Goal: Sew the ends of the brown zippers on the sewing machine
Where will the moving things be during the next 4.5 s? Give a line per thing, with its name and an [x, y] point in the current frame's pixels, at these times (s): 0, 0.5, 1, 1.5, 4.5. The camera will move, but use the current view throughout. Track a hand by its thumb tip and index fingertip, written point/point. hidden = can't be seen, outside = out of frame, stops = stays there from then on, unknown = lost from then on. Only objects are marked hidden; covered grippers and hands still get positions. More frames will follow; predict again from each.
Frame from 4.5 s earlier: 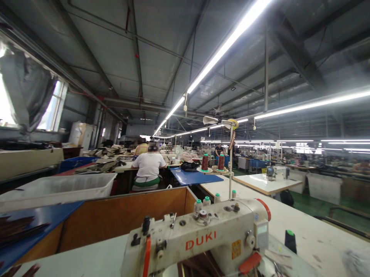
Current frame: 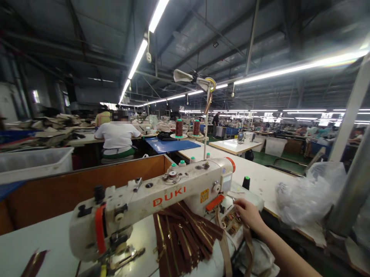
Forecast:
right hand: [235, 206]/[232, 207] [235, 200]/[237, 198] [235, 211]/[236, 212] unknown

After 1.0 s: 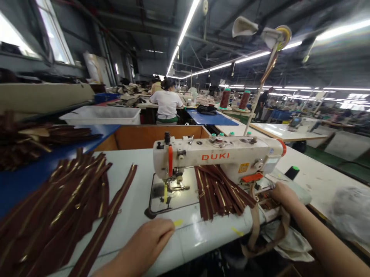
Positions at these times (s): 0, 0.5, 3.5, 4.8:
left hand: [173, 231]/[173, 241] [172, 232]/[171, 243] [168, 217]/[165, 223] [170, 189]/[169, 193]

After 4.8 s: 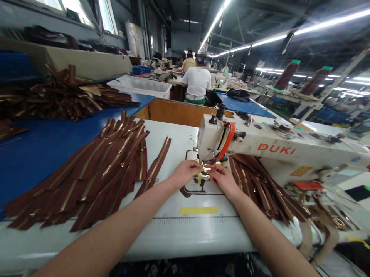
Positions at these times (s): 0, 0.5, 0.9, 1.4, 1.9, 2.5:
left hand: [205, 169]/[203, 173] [205, 170]/[204, 174] [202, 165]/[203, 167] [199, 164]/[201, 164] stops
right hand: [208, 170]/[204, 171] [203, 168]/[204, 172] [206, 165]/[209, 171] [208, 165]/[212, 169] stops

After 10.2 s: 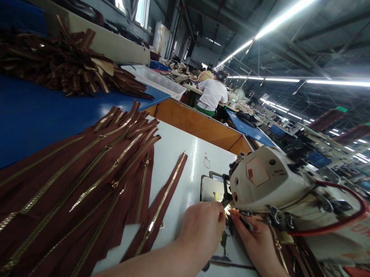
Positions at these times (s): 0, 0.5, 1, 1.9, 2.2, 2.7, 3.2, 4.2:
right hand: [233, 217]/[230, 219] [232, 219]/[226, 216] [231, 220]/[226, 215] [232, 219]/[227, 215] [232, 219]/[228, 214] [232, 218]/[227, 219] [229, 211]/[224, 212] unknown

